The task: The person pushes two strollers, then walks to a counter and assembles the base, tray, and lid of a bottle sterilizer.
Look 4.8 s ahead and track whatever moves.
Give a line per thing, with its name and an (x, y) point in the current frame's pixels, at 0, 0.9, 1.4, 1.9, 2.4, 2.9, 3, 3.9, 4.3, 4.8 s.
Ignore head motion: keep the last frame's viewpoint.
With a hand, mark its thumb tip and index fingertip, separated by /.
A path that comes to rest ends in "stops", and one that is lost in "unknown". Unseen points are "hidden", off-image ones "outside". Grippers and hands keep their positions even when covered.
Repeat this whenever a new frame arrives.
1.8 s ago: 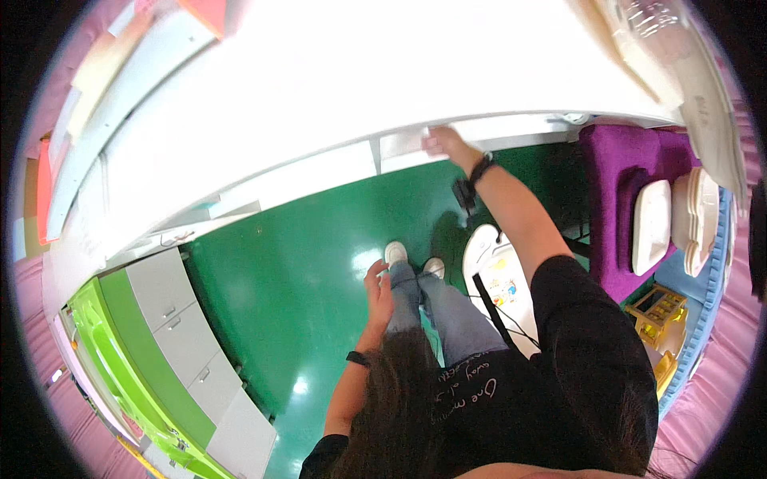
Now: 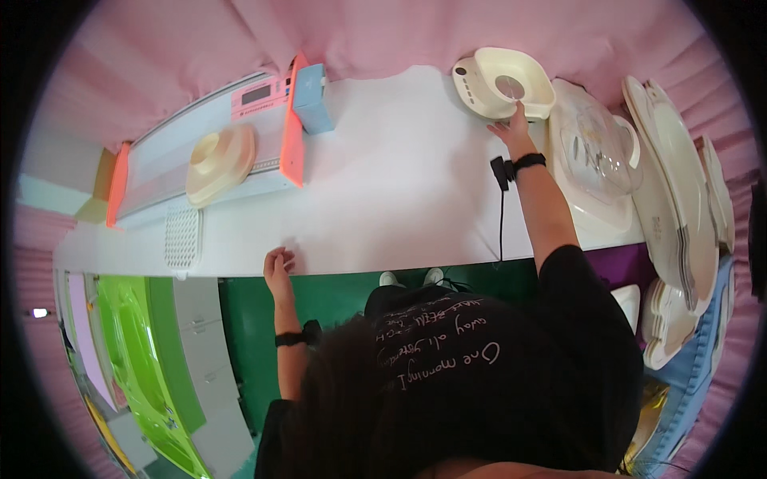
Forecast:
cream sterilizer base with control panel: (503, 84) (454, 123) (400, 207) (400, 222) stops
cream funnel tray insert: (221, 164) (221, 164) (221, 164) (221, 164) (211, 170) (252, 147) (351, 164) (399, 191) stops
left hand: (279, 260)/(282, 254) (322, 233)/(327, 229) (344, 202)/(344, 191) (299, 197)/(298, 187) (203, 182)/(205, 184) (265, 192)/(252, 176) (328, 224)/(337, 211) (400, 249)/(416, 236) (411, 261)/(417, 238) (271, 217)/(267, 209)
right hand: (510, 95)/(504, 105) (495, 136)/(489, 143) (450, 211)/(451, 198) (455, 206)/(454, 199) (453, 204)/(452, 199) (465, 184)/(470, 164) (474, 161)/(465, 148) (450, 173)/(450, 159) (454, 175)/(456, 164) (459, 171)/(462, 164)

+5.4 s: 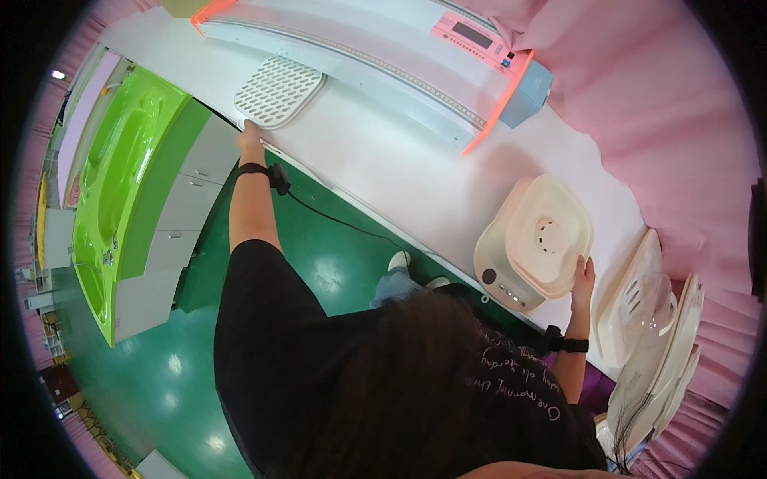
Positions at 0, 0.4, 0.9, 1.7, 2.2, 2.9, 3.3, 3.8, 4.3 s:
white perforated tray: (279, 91) (278, 97) (293, 122) (592, 231) (556, 236) (551, 235) stops
left hand: (250, 117)/(257, 122) (246, 129)/(248, 128) (236, 161)/(240, 150) (526, 170)/(542, 161) (506, 206)/(527, 174) (502, 214)/(524, 179) (507, 215)/(521, 178) (500, 216)/(515, 179) (477, 215)/(491, 180)
right hand: (581, 257)/(579, 250) (584, 258)/(581, 252) (586, 256)/(590, 250) (622, 277)/(610, 267) (587, 264)/(595, 251) (582, 263)/(590, 253) (580, 264)/(588, 251) (634, 298)/(639, 294) (666, 310)/(673, 321)

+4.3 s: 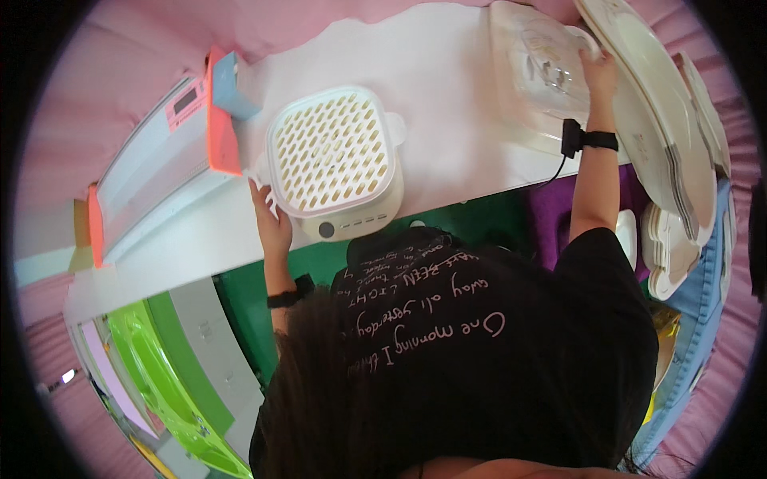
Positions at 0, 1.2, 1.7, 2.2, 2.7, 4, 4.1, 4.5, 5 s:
clear dome lid with cream handle: (556, 69) (548, 64) (428, 69) (308, 133) (314, 146) (324, 135) (326, 134) (332, 126) (326, 127)
left hand: (279, 204)/(252, 180) (273, 205)/(250, 180) (294, 193)/(270, 174) (287, 209)/(251, 200) (304, 214)/(261, 197) (302, 222)/(268, 193) (301, 220)/(270, 193) (317, 219)/(279, 190) (315, 210)/(286, 181)
right hand: (581, 48)/(605, 49) (596, 50)/(603, 45) (482, 24)/outside (323, 84)/(302, 59) (337, 97)/(315, 74) (360, 83)/(333, 61) (366, 78)/(340, 57) (376, 71)/(353, 48) (373, 74)/(355, 53)

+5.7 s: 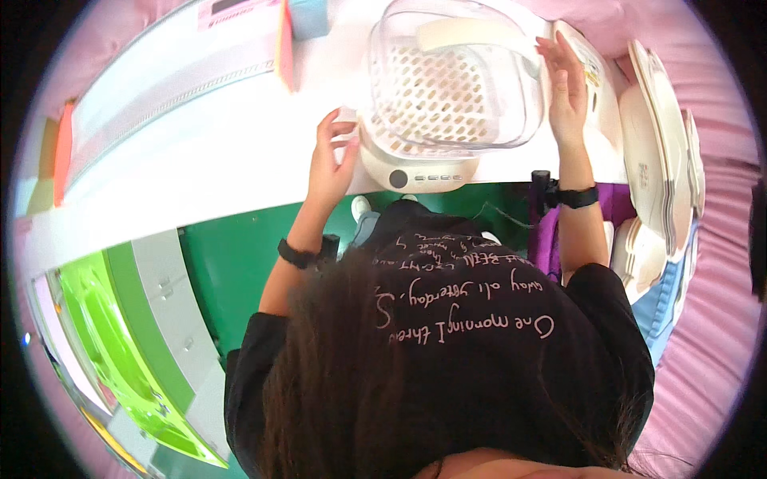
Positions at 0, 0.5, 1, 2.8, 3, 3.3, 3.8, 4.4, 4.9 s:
cream sterilizer base with control panel: (422, 144) (417, 149) (428, 150) (446, 305) (451, 295) (447, 272) (457, 217) (460, 178) (461, 172)
white perforated tray: (428, 98) (413, 100) (414, 98) (454, 277) (457, 271) (452, 246) (461, 194) (460, 153) (463, 151)
clear dome lid with cream handle: (455, 74) (419, 78) (411, 74) (458, 273) (460, 269) (451, 244) (463, 191) (462, 154) (466, 154)
left hand: (359, 142)/(338, 113) (323, 102)/(339, 89) (344, 95)/(356, 89) (421, 249)/(432, 253) (441, 284)/(446, 267) (428, 233)/(429, 228) (434, 180)/(438, 177) (426, 150)/(427, 143) (421, 135)/(423, 130)
right hand: (559, 70)/(556, 36) (489, 121)/(469, 121) (473, 122)/(461, 110) (479, 300)/(481, 284) (467, 284)/(471, 270) (459, 264)/(468, 248) (474, 212)/(478, 201) (484, 167)/(477, 157) (489, 157)/(482, 153)

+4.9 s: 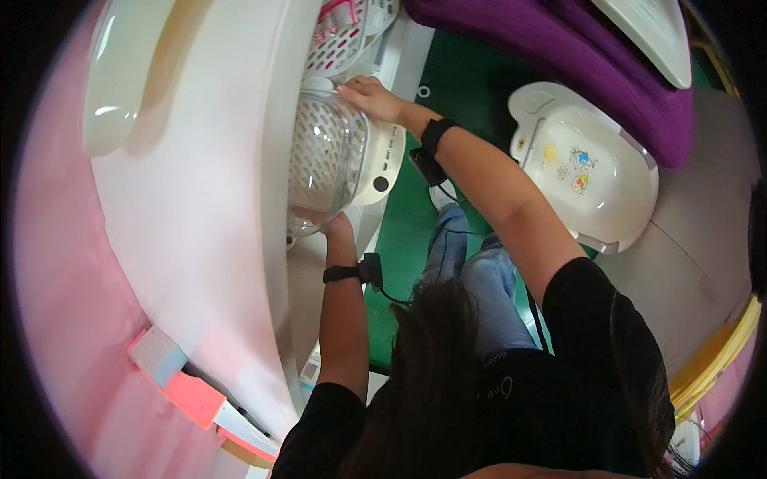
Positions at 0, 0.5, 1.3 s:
left hand: (290, 210)/(293, 186) (318, 215)/(328, 205) (464, 210)/(473, 201)
right hand: (341, 96)/(342, 93) (498, 219)/(500, 215) (603, 261)/(602, 245)

